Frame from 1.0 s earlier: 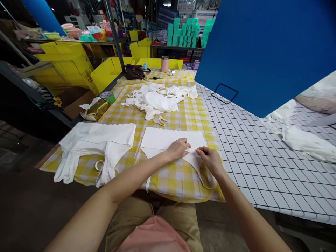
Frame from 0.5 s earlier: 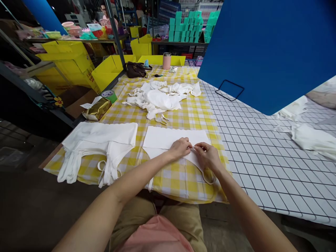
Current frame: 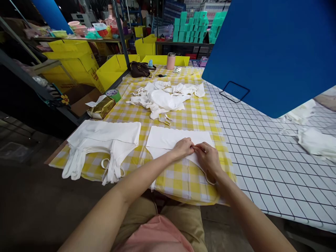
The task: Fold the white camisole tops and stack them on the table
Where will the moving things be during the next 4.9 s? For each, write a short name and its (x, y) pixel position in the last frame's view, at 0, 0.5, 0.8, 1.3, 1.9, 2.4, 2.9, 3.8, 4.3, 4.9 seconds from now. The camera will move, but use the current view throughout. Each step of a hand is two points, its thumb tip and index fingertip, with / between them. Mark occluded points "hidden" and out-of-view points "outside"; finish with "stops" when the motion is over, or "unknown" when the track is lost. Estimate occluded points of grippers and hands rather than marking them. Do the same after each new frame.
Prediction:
white camisole top: (180, 143) (180, 143) (181, 143) (182, 147) (181, 148) (181, 149) (181, 149) (171, 153) (174, 150) (177, 149)
left hand: (193, 149)/(194, 149) (194, 149)/(195, 150) (193, 149)/(194, 150) (166, 154)/(171, 146) (196, 163)/(202, 157) (193, 155)/(198, 146) (157, 168)/(162, 156) (160, 169)/(168, 159) (163, 177)/(172, 169) (166, 168)/(166, 170)
right hand: (196, 147)/(193, 149) (201, 149)/(198, 153) (200, 151)/(198, 153) (207, 200)/(206, 193) (214, 204)/(213, 197) (196, 227)/(190, 219) (148, 199)/(148, 203) (166, 174)/(168, 190) (165, 173)/(166, 184) (168, 172)/(168, 173)

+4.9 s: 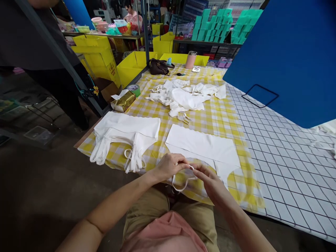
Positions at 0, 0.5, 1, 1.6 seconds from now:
left hand: (190, 165)/(189, 167) (187, 152)/(188, 151) (185, 146)/(187, 147) (187, 144)/(186, 147)
right hand: (193, 169)/(191, 170) (191, 152)/(191, 156) (192, 146)/(190, 149) (194, 144)/(190, 146)

